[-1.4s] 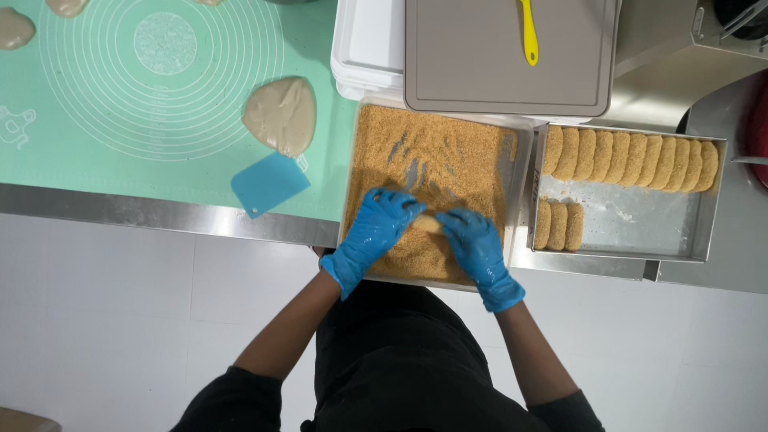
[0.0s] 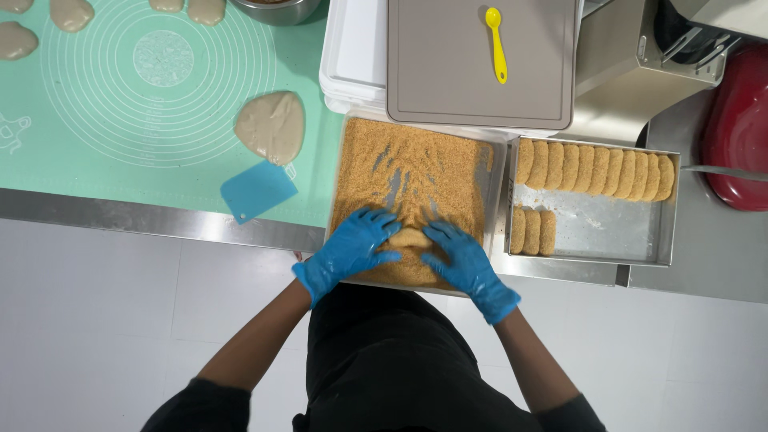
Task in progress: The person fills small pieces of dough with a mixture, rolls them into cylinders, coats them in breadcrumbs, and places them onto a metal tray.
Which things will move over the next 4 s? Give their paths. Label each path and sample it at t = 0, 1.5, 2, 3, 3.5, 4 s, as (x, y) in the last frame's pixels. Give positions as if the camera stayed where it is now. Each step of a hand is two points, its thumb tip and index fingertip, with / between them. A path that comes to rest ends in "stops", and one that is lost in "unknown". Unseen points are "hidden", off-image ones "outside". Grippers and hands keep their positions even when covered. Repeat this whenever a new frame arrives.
crumb-coated dough roll: (409, 239) (451, 221) (563, 237) (557, 227) (538, 204) (538, 204)
small dough piece: (206, 8) (206, 8) (206, 8) (206, 8) (206, 8) (237, 16)
left hand: (396, 257)/(397, 224) (437, 220)/(448, 208) (558, 218)/(556, 212) (544, 221)/(548, 204) (359, 204)/(356, 169) (135, 161)/(143, 141)
right hand: (422, 259)/(426, 228) (453, 232)/(451, 216) (554, 235)/(553, 233) (544, 233)/(551, 211) (397, 188)/(393, 155) (233, 7)/outside

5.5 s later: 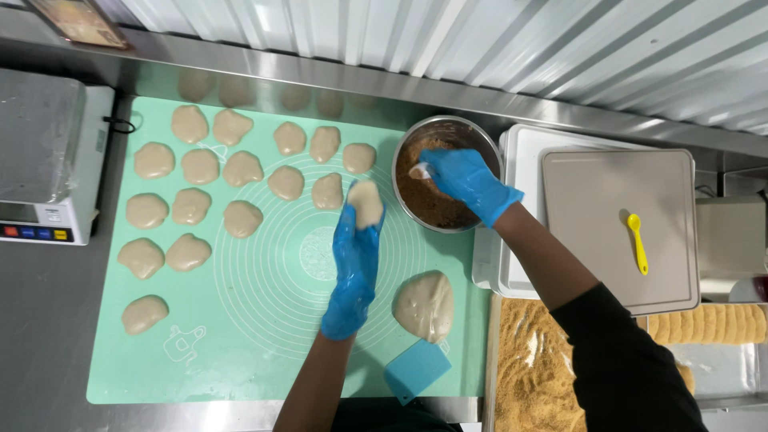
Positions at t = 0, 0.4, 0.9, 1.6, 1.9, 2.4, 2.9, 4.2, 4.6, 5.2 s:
small dough piece: (365, 203) (390, 173) (392, 174) (420, 203) (415, 199) (411, 188) (409, 196) (414, 236) (343, 318) (335, 332)
small white spoon: (420, 172) (425, 180) (432, 192) (438, 198) (461, 173) (441, 175) stops
left hand: (349, 209)/(361, 188) (387, 185)/(381, 164) (382, 183)/(384, 164) (422, 204)/(432, 190) (392, 174)/(422, 177) (416, 183)/(422, 166) (408, 188)/(418, 177) (392, 241)/(404, 216) (336, 325)/(330, 308) (326, 338)/(314, 338)
right hand: (434, 172)/(427, 161) (417, 172)/(410, 166) (435, 184)/(430, 181) (455, 195)/(449, 189) (482, 169)/(473, 159) (428, 190)/(426, 176) (424, 183)/(424, 173) (421, 248)/(423, 220) (349, 330)/(344, 313) (348, 332)/(347, 317)

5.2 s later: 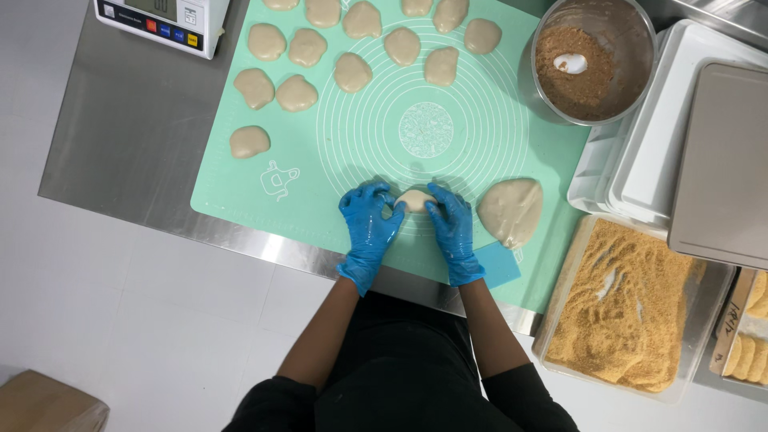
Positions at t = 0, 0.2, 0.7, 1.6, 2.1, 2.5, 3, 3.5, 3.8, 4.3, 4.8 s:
small dough piece: (414, 200) (414, 201) (415, 216) (413, 210) (411, 200) (419, 186) (416, 164) (442, 174) (450, 178) (448, 184) (437, 150)
left hand: (403, 206)/(391, 203) (402, 206)/(393, 184) (409, 225)/(406, 213) (401, 223)/(406, 195) (394, 211)/(401, 179) (402, 200)/(412, 181) (412, 174)/(415, 154) (433, 176)/(442, 167) (444, 179)/(450, 166) (438, 169)/(454, 156) (413, 134)/(449, 124)
right hand: (427, 205)/(428, 190) (428, 205)/(430, 191) (422, 227)/(424, 210) (428, 224)/(418, 199) (430, 216)/(419, 190) (432, 197)/(424, 171) (437, 171)/(434, 156) (456, 163)/(456, 158) (463, 170)/(462, 160) (476, 166)/(469, 150) (446, 177)/(451, 163)

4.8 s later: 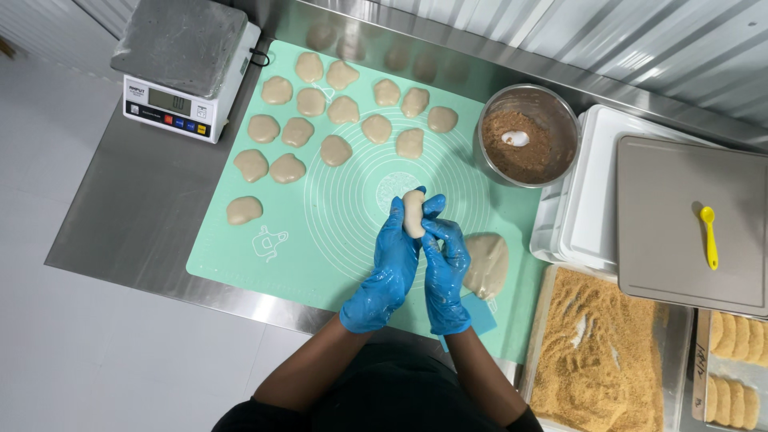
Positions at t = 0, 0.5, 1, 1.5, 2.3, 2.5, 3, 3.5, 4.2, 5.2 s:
small dough piece: (414, 214) (422, 217) (410, 218) (374, 246) (377, 234) (378, 231) (377, 198) (394, 196) (577, 354) (622, 381)
left hand: (393, 200)/(423, 193) (406, 207)/(425, 193) (406, 221)/(407, 197) (368, 254)/(366, 233) (320, 273)/(317, 253) (317, 270)/(314, 254) (324, 259)/(323, 241) (387, 202)/(398, 184) (559, 359)/(569, 339) (601, 375)/(607, 357)
right hand: (424, 236)/(427, 224) (432, 238)/(427, 228) (422, 237)/(421, 221) (391, 254)/(392, 237) (377, 250)/(357, 235) (382, 229)/(369, 205) (388, 203)/(371, 181) (405, 210)/(407, 181) (587, 368)/(585, 352) (611, 380)/(613, 359)

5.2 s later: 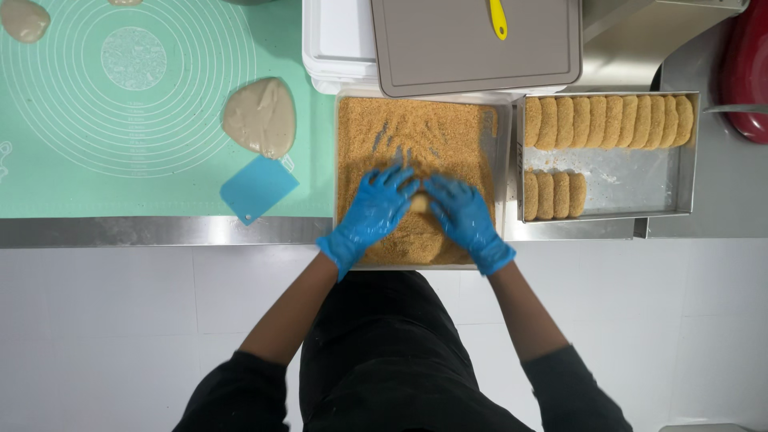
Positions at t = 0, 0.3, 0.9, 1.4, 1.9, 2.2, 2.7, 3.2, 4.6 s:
small dough piece: (419, 204) (420, 219) (444, 187) (431, 185) (499, 197) (620, 187) (601, 187) (611, 163) (611, 163)
small dough piece: outside outside outside outside outside outside outside outside (191, 55)
left hand: (412, 206)/(417, 185) (411, 224)/(414, 202) (410, 199)/(417, 172) (426, 196)/(430, 173) (494, 182)/(501, 178) (617, 174)/(615, 171) (586, 166)/(590, 164) (437, 183)/(441, 145) (128, 37)/(149, 33)
right hand: (429, 208)/(425, 185) (429, 228)/(422, 203) (459, 211)/(462, 191) (434, 199)/(437, 168) (504, 205)/(497, 189) (618, 202)/(618, 186) (602, 190)/(598, 184) (484, 203)/(470, 161) outside

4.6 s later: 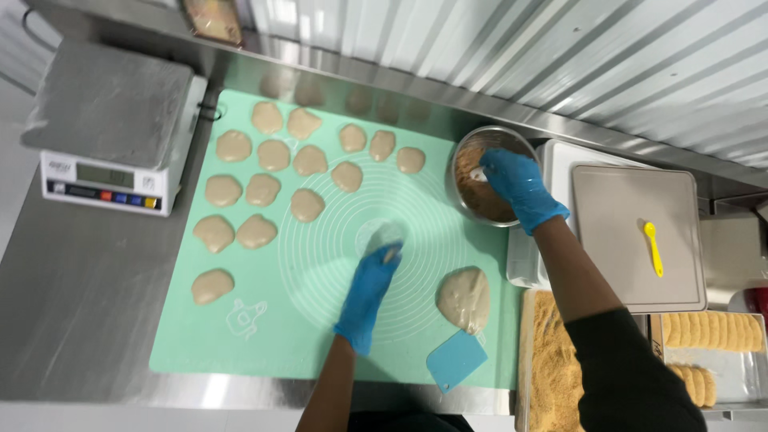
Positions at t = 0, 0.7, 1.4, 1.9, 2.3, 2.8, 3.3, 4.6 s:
small dough piece: (391, 253) (452, 196) (440, 205) (446, 200) (446, 200) (449, 202) stops
small white spoon: (479, 174) (483, 181) (488, 189) (481, 196) (494, 186) (497, 193) (499, 182) (490, 196)
left hand: (397, 259)/(398, 251) (443, 180)/(459, 167) (436, 187)/(448, 180) (436, 186)/(452, 175) (439, 186)/(452, 174) (441, 186)/(454, 173) (443, 187)/(456, 175) (448, 188)/(458, 174)
right hand: (484, 166)/(481, 161) (473, 192)/(476, 188) (499, 184)/(500, 182) (486, 192)/(491, 191) (505, 183)/(511, 185) (509, 189)/(511, 190) (509, 178)/(513, 178) (504, 187)/(505, 187)

